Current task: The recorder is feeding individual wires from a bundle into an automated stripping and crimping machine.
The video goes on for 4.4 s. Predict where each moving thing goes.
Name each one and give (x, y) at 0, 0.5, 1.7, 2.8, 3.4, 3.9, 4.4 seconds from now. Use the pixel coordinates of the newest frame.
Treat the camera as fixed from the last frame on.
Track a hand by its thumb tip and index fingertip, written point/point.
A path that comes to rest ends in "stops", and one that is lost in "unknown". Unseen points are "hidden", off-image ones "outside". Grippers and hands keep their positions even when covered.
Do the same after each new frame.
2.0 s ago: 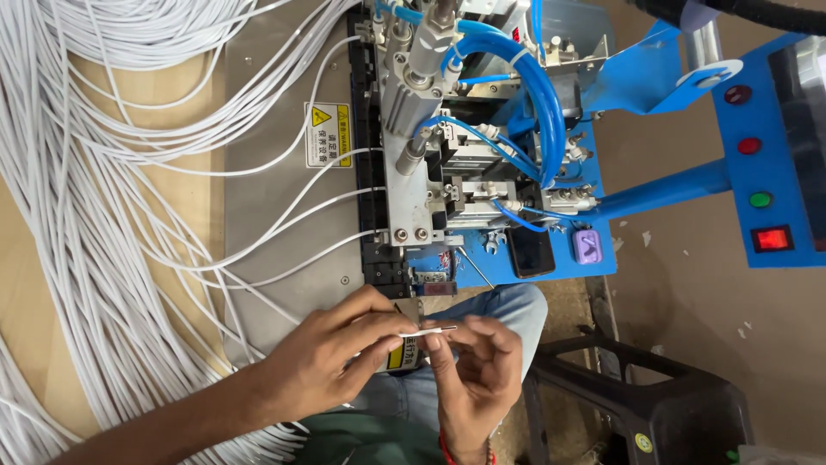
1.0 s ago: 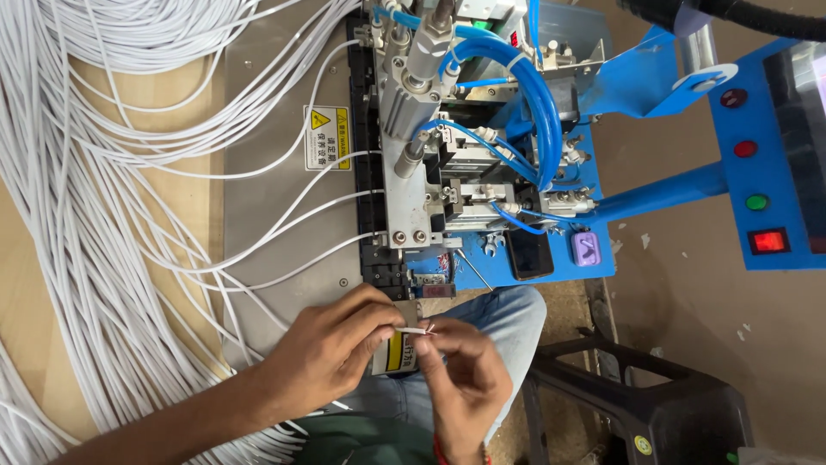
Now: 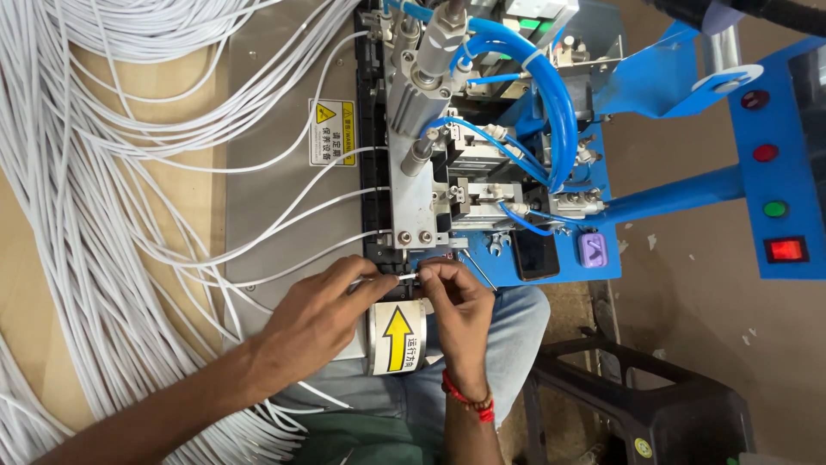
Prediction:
white cable: (404, 276) (400, 276) (398, 280) (340, 266) stops
left hand: (350, 312)/(388, 277) (350, 306)/(382, 273) (353, 306)/(380, 275) (397, 343)/(409, 317) (388, 341)/(402, 321) (387, 331)/(386, 323) (373, 326)/(391, 316)
right hand: (425, 274)/(422, 269) (427, 273)/(421, 273) (426, 275)/(427, 272) (426, 332)/(452, 311) (418, 333)/(442, 308) (415, 334)/(418, 313) (426, 332)/(418, 322)

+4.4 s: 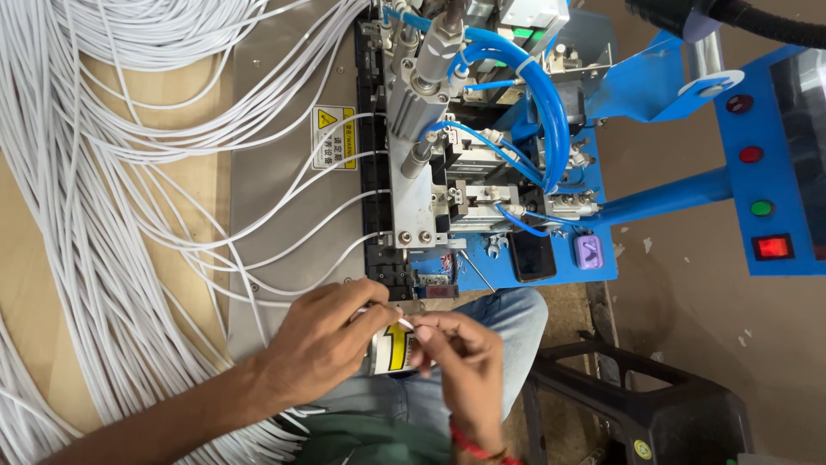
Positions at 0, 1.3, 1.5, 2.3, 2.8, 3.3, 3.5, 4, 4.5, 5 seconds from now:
white cable: (404, 323) (404, 274) (405, 273) (396, 273) (331, 248) stops
white cable: hidden hidden hidden hidden (285, 404) (279, 289) (374, 342) (411, 326) (414, 329) (407, 327)
left hand: (373, 325)/(390, 315) (358, 306)/(386, 271) (358, 308)/(385, 270) (351, 300)/(376, 266) (358, 283)/(362, 248) (383, 325)/(392, 283) (369, 302)/(369, 259) (399, 338)/(405, 320) (381, 335)/(403, 320) (390, 334)/(398, 325)
right hand: (425, 332)/(417, 322) (429, 274)/(422, 271) (426, 280)/(423, 270) (430, 281)/(424, 280) (300, 403)/(294, 389) (339, 402)/(330, 391) (392, 367)/(393, 356) (422, 334)/(454, 307) (417, 339)/(428, 319) (417, 337)/(434, 319)

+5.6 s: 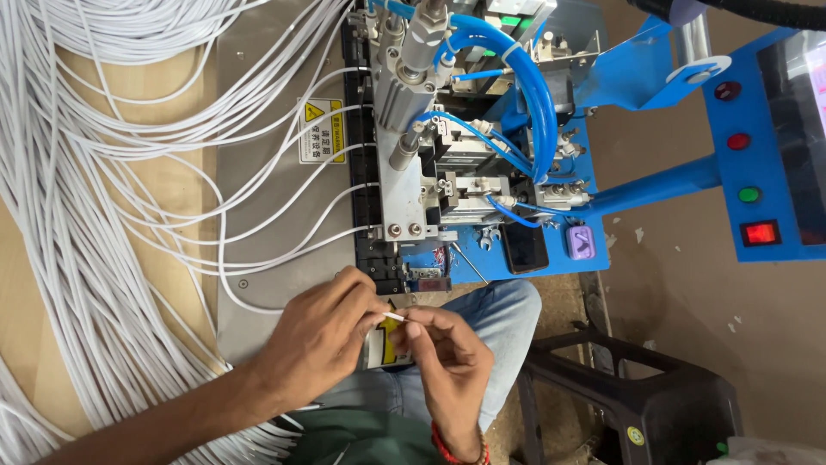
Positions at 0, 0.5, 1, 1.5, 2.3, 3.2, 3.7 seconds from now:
white cable: (394, 316) (401, 298) (401, 276) (400, 273) (400, 271) (398, 273) (371, 265)
left hand: (379, 320)/(377, 312) (354, 310)/(390, 284) (361, 313)/(389, 277) (354, 313)/(383, 271) (356, 307)/(381, 269) (353, 304)/(378, 267) (350, 265)/(333, 253)
right hand: (414, 331)/(417, 312) (426, 296)/(423, 292) (419, 278)/(420, 274) (419, 273)/(416, 268) (419, 276)/(415, 270) (422, 268)/(420, 272) (287, 397)/(286, 376)

